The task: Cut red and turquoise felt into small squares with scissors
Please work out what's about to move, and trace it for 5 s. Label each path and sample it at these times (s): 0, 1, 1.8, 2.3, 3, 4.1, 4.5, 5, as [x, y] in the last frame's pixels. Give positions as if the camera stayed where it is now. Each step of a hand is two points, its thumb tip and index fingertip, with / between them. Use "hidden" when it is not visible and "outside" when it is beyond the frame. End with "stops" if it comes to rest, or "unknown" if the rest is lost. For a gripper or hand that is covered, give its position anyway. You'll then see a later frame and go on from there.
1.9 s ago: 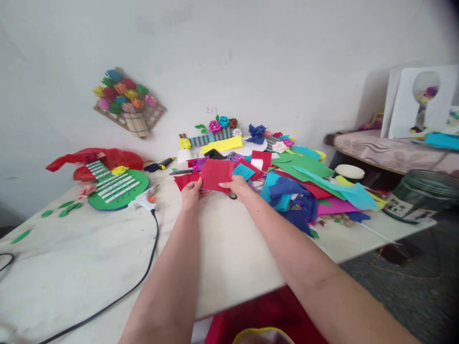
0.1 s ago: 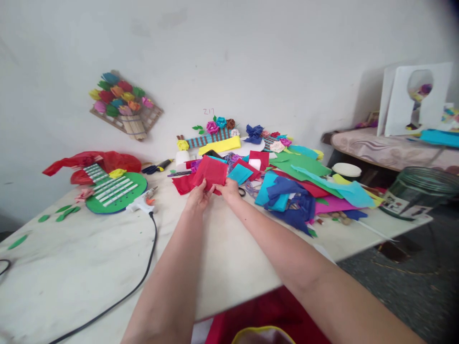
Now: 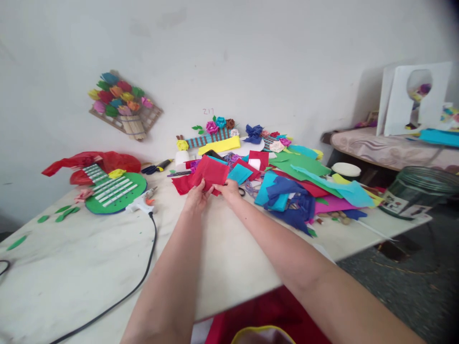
red felt sheet: [213, 172] [213, 181] [220, 187] [220, 189] [215, 185] [202, 178] stops
black-handled scissors: [240, 192] [240, 192] [240, 192] [240, 192] [240, 192] [231, 183] stops
left hand: [206, 178]/[204, 178] [206, 183]/[202, 185] [213, 188]/[212, 187] [213, 190]/[213, 190] [206, 187]/[204, 188] [195, 181]/[193, 181] stops

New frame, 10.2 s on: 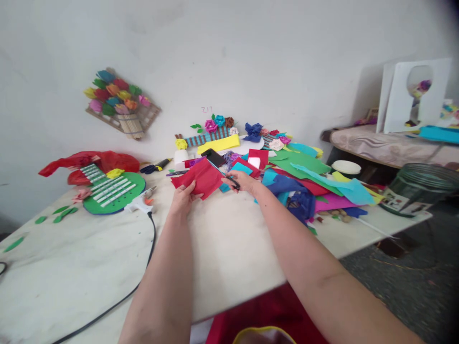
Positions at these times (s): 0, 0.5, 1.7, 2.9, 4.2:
right hand: [221, 181]/[225, 182] [221, 183]/[223, 179] [220, 182]/[222, 168] stops

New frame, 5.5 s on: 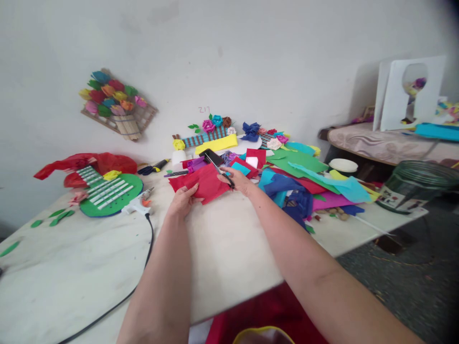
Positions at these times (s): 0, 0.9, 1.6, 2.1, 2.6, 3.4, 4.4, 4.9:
red felt sheet: [207, 183] [183, 175] [173, 176] [159, 175] [172, 176] [179, 179] [171, 187] [168, 190]
folded turquoise felt: hidden hidden [183, 195] [190, 177] [198, 179] [204, 189] [216, 178] [215, 180]
black-handled scissors: [223, 176] [224, 184] [217, 188] [215, 191] [212, 196] [213, 202] stops
left hand: [199, 187]/[200, 185] [184, 179]/[183, 179] [178, 178]/[179, 182] [166, 179]/[171, 185] [177, 176]/[181, 180] [189, 178]/[192, 177] unknown
right hand: [217, 179]/[217, 171] [219, 181]/[226, 186] [219, 193]/[222, 188] [215, 197]/[219, 194] [213, 205]/[220, 202] [206, 178]/[208, 185] [222, 174]/[224, 179] [222, 175]/[223, 179]

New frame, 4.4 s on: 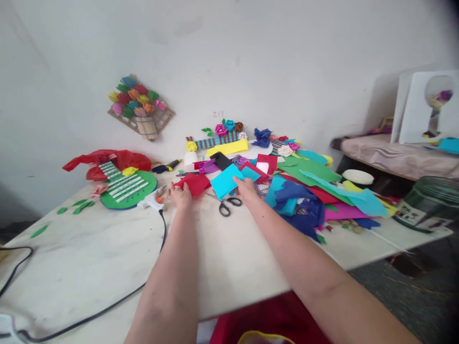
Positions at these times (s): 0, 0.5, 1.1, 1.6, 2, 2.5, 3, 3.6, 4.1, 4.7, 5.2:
red felt sheet: [200, 184] [194, 187] [181, 187] stops
folded turquoise felt: [227, 181] [226, 182] [230, 175] [223, 176] [202, 171] [199, 172] [182, 170] [177, 171] [178, 171] [203, 170] [206, 170]
thin felt offcut: hidden hidden hidden hidden hidden [220, 190] hidden hidden [204, 178] [243, 170] hidden
right hand: [233, 177]/[235, 182] [233, 178]/[234, 182] [237, 174]/[236, 176] [231, 175]/[230, 178] [218, 195]/[221, 191] [224, 191]/[222, 191] [222, 190]/[220, 192] [205, 194]/[201, 193] [206, 182]/[205, 183] [241, 173]/[241, 172] unknown

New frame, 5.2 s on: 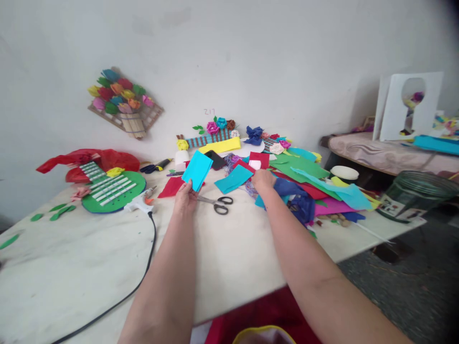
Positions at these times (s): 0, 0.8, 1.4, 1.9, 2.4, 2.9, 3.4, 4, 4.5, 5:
folded turquoise felt: [197, 169] [197, 169] [197, 169] [196, 168] [195, 169] [196, 169] [198, 173] [210, 183] [209, 192] [210, 193]
turquoise felt strip: [234, 179] [234, 179] [233, 178] [235, 175] [234, 172] [231, 175] [226, 165] [215, 170] [213, 174] [212, 174]
left hand: [191, 179]/[190, 183] [191, 180]/[189, 183] [191, 178]/[189, 183] [191, 179]/[189, 182] [190, 180]/[189, 180] [189, 180]/[188, 180] [190, 178]/[188, 182] [202, 182]/[202, 177] [206, 184]/[207, 184] [208, 187]/[207, 186]

